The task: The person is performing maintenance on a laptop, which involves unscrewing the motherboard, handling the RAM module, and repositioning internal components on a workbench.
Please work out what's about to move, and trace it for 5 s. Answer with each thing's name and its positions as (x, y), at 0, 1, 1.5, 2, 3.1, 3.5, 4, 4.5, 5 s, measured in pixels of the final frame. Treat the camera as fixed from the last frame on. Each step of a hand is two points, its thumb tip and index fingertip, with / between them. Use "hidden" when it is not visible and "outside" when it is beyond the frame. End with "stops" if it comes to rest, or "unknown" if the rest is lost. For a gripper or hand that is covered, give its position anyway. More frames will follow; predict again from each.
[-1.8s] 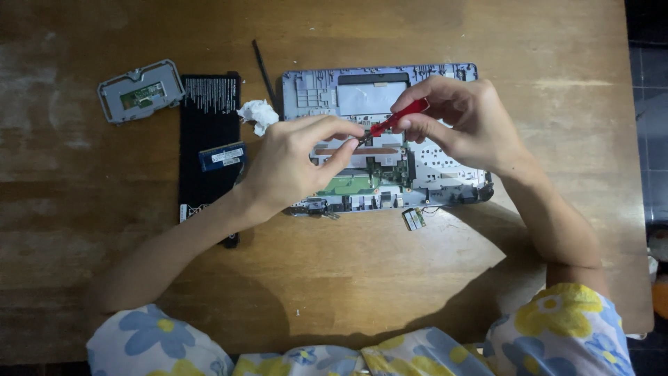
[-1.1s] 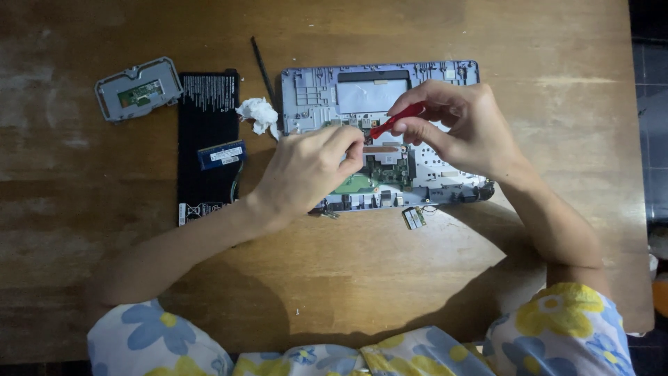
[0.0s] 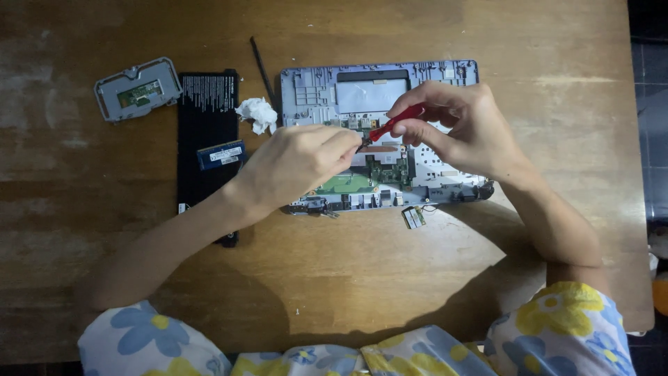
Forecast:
red-handled screwdriver: (386, 127) (383, 133) (388, 127) (386, 132) (386, 124) (392, 128) (394, 136) (391, 143) (387, 142)
left hand: (354, 146)/(356, 147) (353, 147)/(355, 148) (349, 135)/(358, 119) (354, 149)/(365, 105) (347, 139)/(355, 102) (356, 140)/(365, 135) (361, 150)/(368, 143) (359, 152)/(361, 149) (359, 146)/(362, 138)
right hand: (389, 131)/(388, 119) (385, 134)/(383, 125) (394, 125)/(392, 116) (390, 132)/(385, 121) (392, 123)/(383, 113) (402, 129)/(396, 121) (400, 135)/(396, 130) (398, 145)/(394, 137) (393, 144)/(388, 136)

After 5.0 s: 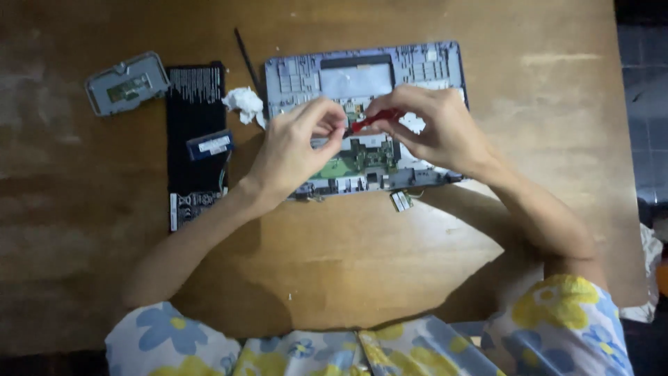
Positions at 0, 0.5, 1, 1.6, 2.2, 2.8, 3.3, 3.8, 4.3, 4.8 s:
red-handled screwdriver: (366, 122) (368, 116) (372, 119) (376, 120) (375, 119) (390, 93) (387, 92) (381, 101) (374, 99) (337, 121)
left hand: (342, 129)/(344, 122) (334, 126)/(342, 122) (345, 133)/(352, 127) (339, 126)/(346, 123) (347, 130)/(354, 125) (327, 114)/(325, 106) (325, 118)/(328, 110) (325, 115)/(330, 109) (319, 121)/(323, 110) (309, 140)/(307, 124)
right hand: (373, 124)/(367, 116) (377, 116)/(370, 108) (380, 119)/(374, 111) (383, 123)/(376, 114) (380, 123)/(373, 114) (398, 97)/(398, 80) (397, 94)/(396, 78) (393, 104)/(392, 100) (382, 106)/(383, 90) (346, 123)/(338, 114)

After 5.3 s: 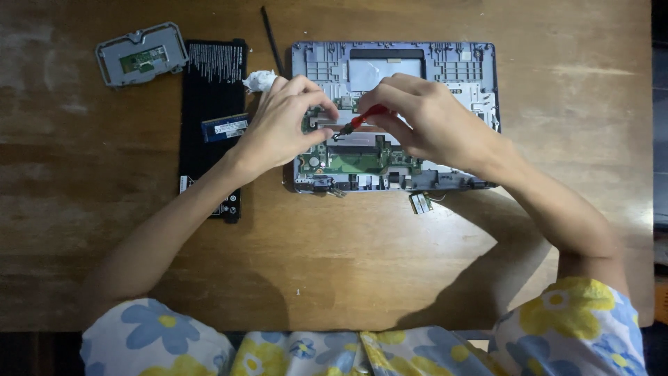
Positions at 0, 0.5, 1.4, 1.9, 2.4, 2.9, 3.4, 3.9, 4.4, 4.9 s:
red-handled screwdriver: (363, 117) (345, 118) (342, 118) (340, 118) (343, 113) (347, 108) (345, 115) (349, 113) (347, 119) (342, 116)
left hand: (333, 134)/(333, 119) (334, 136)/(334, 113) (351, 134)/(349, 109) (352, 132)/(347, 109) (355, 137)/(348, 113) (345, 125)/(345, 117) (344, 123)/(348, 112) (344, 128)/(349, 114) (345, 129)/(350, 118) (341, 124)/(351, 114)
right hand: (370, 121)/(363, 108) (334, 115)/(367, 109) (328, 82)/(356, 79) (347, 99)/(349, 94) (359, 110)/(362, 111) (332, 111)/(367, 107) (364, 110)/(342, 108) (344, 120)/(366, 113) (340, 117)/(349, 112) (340, 120)/(342, 111)

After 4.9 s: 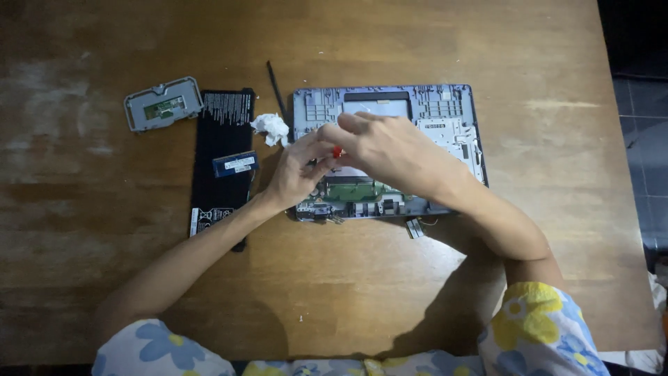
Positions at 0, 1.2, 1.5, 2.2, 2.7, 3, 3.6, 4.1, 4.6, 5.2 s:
red-handled screwdriver: (337, 151) (340, 157) (345, 153) (339, 156) (360, 114) (356, 116) (354, 119) stops
left hand: (337, 158)/(346, 149) (340, 161)/(348, 153) (343, 164)/(349, 154) (330, 157)/(341, 153) (326, 139)/(335, 133) (329, 142)/(333, 131) (339, 150)/(338, 128) (337, 146)/(334, 136) (337, 149)/(335, 143) (324, 136)/(327, 134)
right hand: (335, 155)/(337, 147) (344, 161)/(345, 153) (344, 156)/(353, 151) (347, 153)/(345, 147) (366, 112)/(359, 105) (363, 114)/(356, 109) (356, 115)/(358, 108) stops

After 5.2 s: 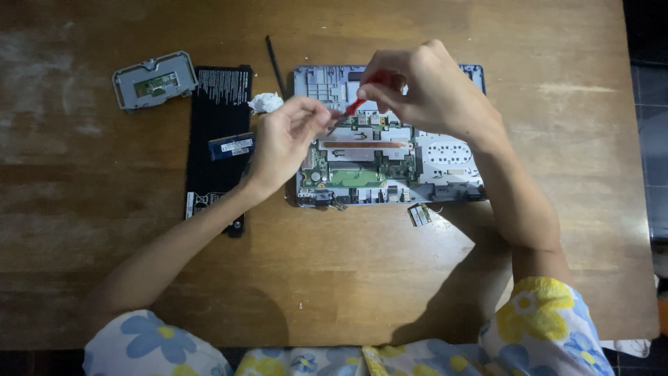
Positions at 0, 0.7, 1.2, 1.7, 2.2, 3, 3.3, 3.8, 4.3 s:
red-handled screwdriver: (358, 102) (361, 77) (359, 77) (363, 86) (331, 117) (323, 121) (321, 121) (318, 117) hidden
left hand: (328, 117)/(331, 115) (312, 108)/(321, 101) (312, 110)/(318, 99) (306, 112)/(312, 100) (316, 137)/(317, 119) (316, 137)/(321, 124) (315, 136)/(318, 124) (316, 136)/(318, 123) (315, 137)/(312, 124)
right hand: (361, 92)/(363, 92) (364, 71)/(369, 68) (362, 71)/(367, 68) (371, 82)/(367, 74) (334, 114)/(333, 109) (324, 123)/(322, 115) (320, 122)/(321, 120) (318, 122)/(335, 117) (318, 128)/(335, 120)

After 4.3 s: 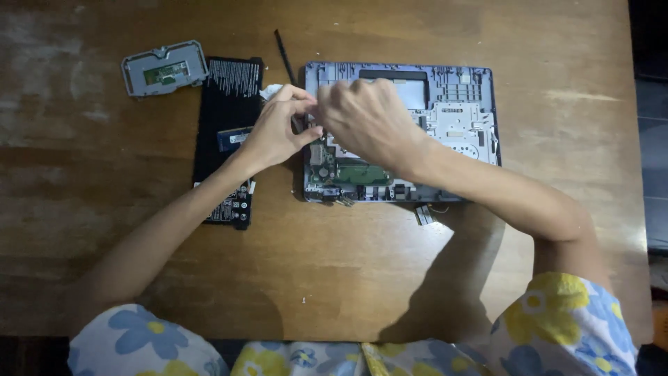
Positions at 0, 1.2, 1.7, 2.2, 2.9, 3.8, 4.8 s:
red-handled screwdriver: hidden hidden hidden hidden (332, 120) (230, 112) (240, 142)
blue RAM module: (235, 139) (235, 139) (235, 139) (235, 139) (235, 139) (244, 139) (252, 78)
left hand: (324, 133)/(321, 120) (336, 121)/(317, 42) (343, 133)/(335, 39) (336, 126)/(330, 45) (334, 129)/(337, 78) (227, 132)/(224, 100) (247, 96)/(252, 96)
right hand: (329, 123)/(347, 115) (322, 124)/(325, 107) (339, 119)/(320, 107) (333, 117)/(325, 101) (330, 116)/(343, 117) (260, 152)/(251, 123) (262, 61)/(262, 58)

